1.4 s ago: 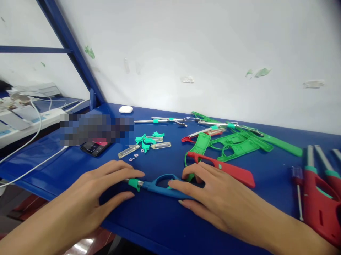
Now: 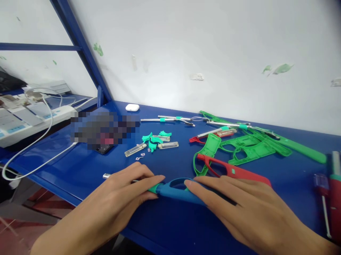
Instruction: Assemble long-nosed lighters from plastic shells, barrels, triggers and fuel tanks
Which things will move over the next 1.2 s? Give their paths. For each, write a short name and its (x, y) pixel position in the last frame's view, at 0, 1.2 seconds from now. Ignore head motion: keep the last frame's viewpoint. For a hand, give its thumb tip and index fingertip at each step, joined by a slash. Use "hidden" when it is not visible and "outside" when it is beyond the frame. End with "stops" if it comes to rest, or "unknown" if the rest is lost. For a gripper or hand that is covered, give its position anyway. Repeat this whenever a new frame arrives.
left hand: (153, 190)/(168, 178) (149, 174)/(171, 168)

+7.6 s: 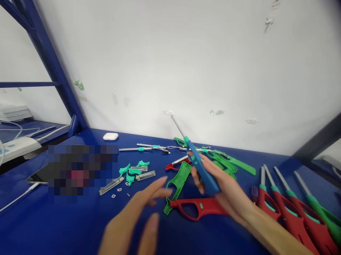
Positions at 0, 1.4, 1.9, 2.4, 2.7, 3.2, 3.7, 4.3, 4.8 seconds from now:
blue long-nosed lighter: (199, 164) (187, 166) (162, 145) (162, 146) (164, 145) (163, 148) (164, 148) (167, 151) (167, 154)
left hand: (160, 210)/(159, 173) (183, 199)/(173, 164) (166, 148)/(162, 142) unknown
right hand: (199, 159)/(190, 159) (188, 160)/(183, 153) (164, 140)/(161, 135) (163, 149)/(161, 140) (163, 152)/(161, 142) (162, 155)/(161, 145) (166, 154)/(164, 146) (168, 151)/(165, 143) (163, 153)/(164, 145)

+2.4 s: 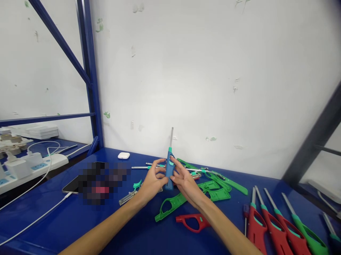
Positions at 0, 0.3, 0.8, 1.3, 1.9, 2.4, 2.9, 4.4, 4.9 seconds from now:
blue long-nosed lighter: (169, 164) (171, 164) (170, 167) (171, 167) (173, 170) (173, 172) (173, 175) (187, 167) (183, 167)
right hand: (171, 166)/(168, 159) (171, 169)/(168, 161) (169, 172)/(168, 164) (173, 171)/(171, 164) (174, 169)/(171, 163) (171, 170)/(170, 164) (172, 170)/(172, 166) (182, 165)/(181, 164) (180, 167)/(180, 165)

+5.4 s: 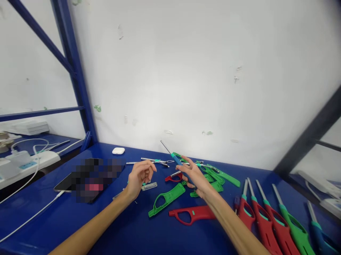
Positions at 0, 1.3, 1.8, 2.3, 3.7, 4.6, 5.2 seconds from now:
blue long-nosed lighter: (180, 162) (227, 178) stops
right hand: (175, 163)/(176, 161) (212, 189)/(199, 185) (196, 183)/(192, 178) (203, 187)/(198, 177) (199, 184)/(195, 182) (198, 184)/(193, 181) (195, 185)/(190, 175)

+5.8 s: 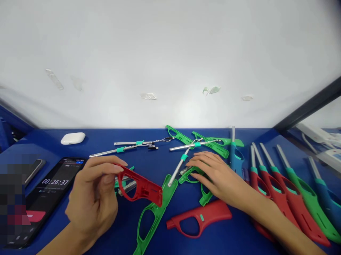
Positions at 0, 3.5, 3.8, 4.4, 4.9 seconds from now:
red open shell half: (140, 186) outside stops
metal barrel with teal collar and wires: (197, 145) (200, 159) (178, 207) (148, 231) (148, 240)
right hand: (192, 174)/(185, 167) (216, 166)/(203, 163) (211, 210)/(177, 217) (177, 221)/(149, 231) (178, 242)/(154, 240)

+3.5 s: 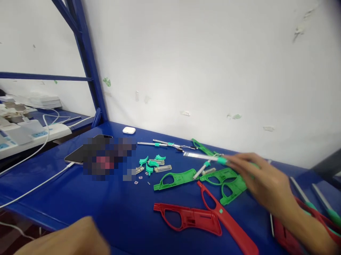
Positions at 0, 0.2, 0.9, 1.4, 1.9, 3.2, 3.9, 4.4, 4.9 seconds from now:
metal barrel with teal collar and wires: (221, 161) (199, 187) (174, 195) (174, 197) (156, 207) (143, 203) (143, 202) (144, 200) (151, 198)
right hand: (235, 164)/(223, 159) (228, 190)/(201, 182) (200, 188)/(178, 190) (201, 198)/(180, 197) (182, 206)/(157, 201) (168, 217)/(158, 208) (177, 212)/(161, 214) (188, 200)/(178, 188) (206, 206)/(194, 198)

